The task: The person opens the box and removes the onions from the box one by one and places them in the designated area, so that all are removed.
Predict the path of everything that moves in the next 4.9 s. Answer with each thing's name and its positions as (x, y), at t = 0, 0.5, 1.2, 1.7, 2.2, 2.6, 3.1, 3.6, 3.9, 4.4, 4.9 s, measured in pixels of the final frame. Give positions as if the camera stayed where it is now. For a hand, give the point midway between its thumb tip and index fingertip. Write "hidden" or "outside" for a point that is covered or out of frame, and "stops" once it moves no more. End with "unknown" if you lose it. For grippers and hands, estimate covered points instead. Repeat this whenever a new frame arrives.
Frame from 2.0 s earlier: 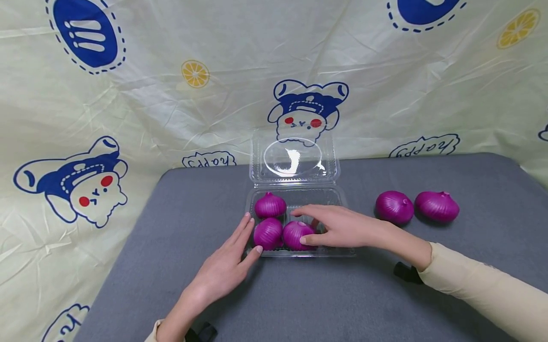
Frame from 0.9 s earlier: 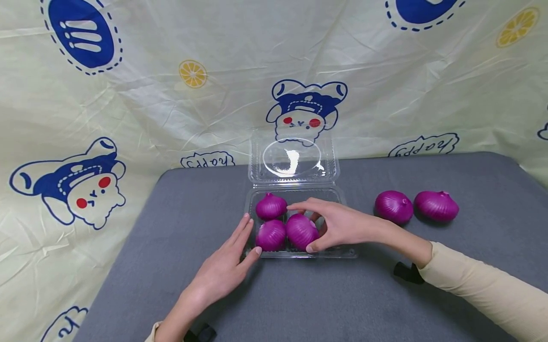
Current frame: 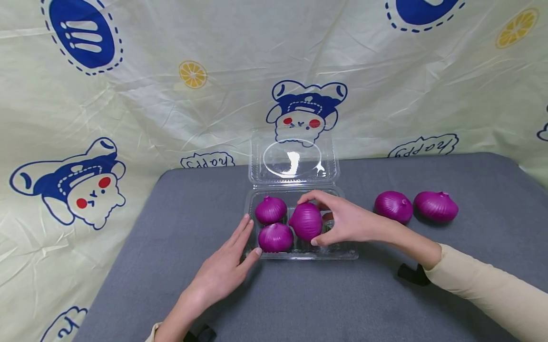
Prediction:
purple onion: (307, 221) (312, 226) (342, 227) (372, 229) (400, 223) (426, 217) (454, 209) (478, 199) (484, 200) (478, 205) (475, 208)
right hand: (314, 223) (321, 226) (350, 225) (371, 232) (401, 227) (426, 219) (451, 209) (479, 200) (485, 200) (479, 203) (475, 204)

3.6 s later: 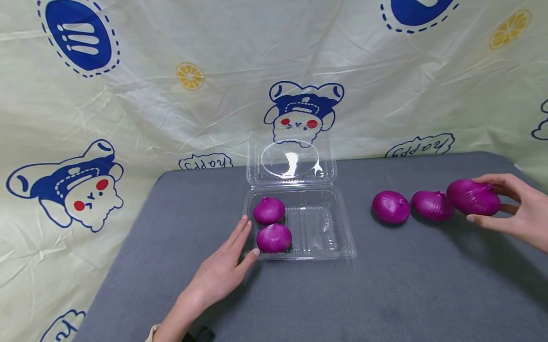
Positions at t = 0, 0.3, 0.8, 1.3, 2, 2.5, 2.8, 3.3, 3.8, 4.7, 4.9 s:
right hand: (475, 199) (481, 199) (475, 202) (471, 203) (458, 190) (415, 196) (389, 201) (350, 216) (322, 235) (285, 238) (281, 239)

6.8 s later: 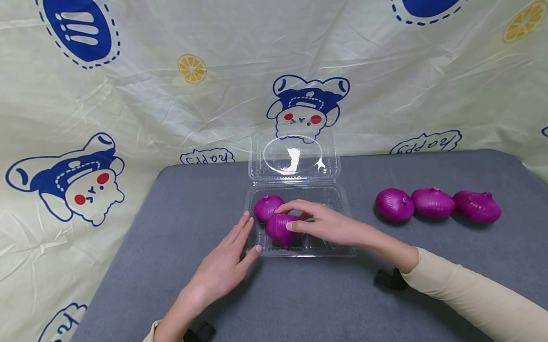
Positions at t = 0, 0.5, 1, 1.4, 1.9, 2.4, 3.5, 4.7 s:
purple onion: (284, 228) (295, 219) (322, 213) (339, 213) (365, 226) (396, 240) (418, 245) (416, 243)
right hand: (291, 219) (305, 209) (333, 204) (352, 204) (376, 214) (403, 226) (428, 225) (431, 215)

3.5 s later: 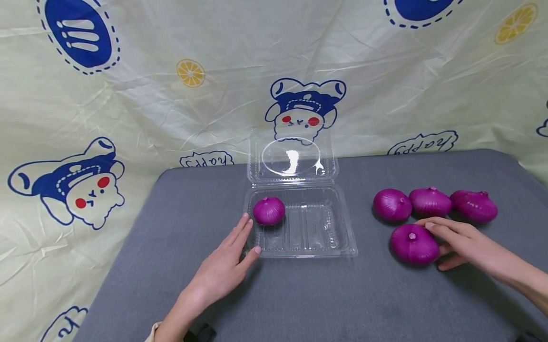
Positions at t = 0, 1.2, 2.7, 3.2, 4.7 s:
right hand: (425, 224) (428, 215) (323, 218) (301, 219) (276, 216)

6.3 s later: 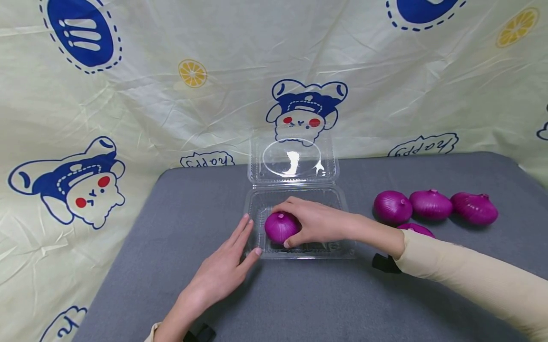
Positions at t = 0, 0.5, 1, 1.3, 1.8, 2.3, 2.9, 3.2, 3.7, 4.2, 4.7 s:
purple onion: (282, 227) (289, 225) (300, 226) (306, 229) (316, 233) (336, 232) (366, 235) (389, 235) (424, 234) (451, 235) (462, 237)
right hand: (288, 228) (295, 227) (305, 228) (311, 229) (321, 234) (341, 233) (374, 237) (397, 236) (431, 232) (453, 231) (464, 232)

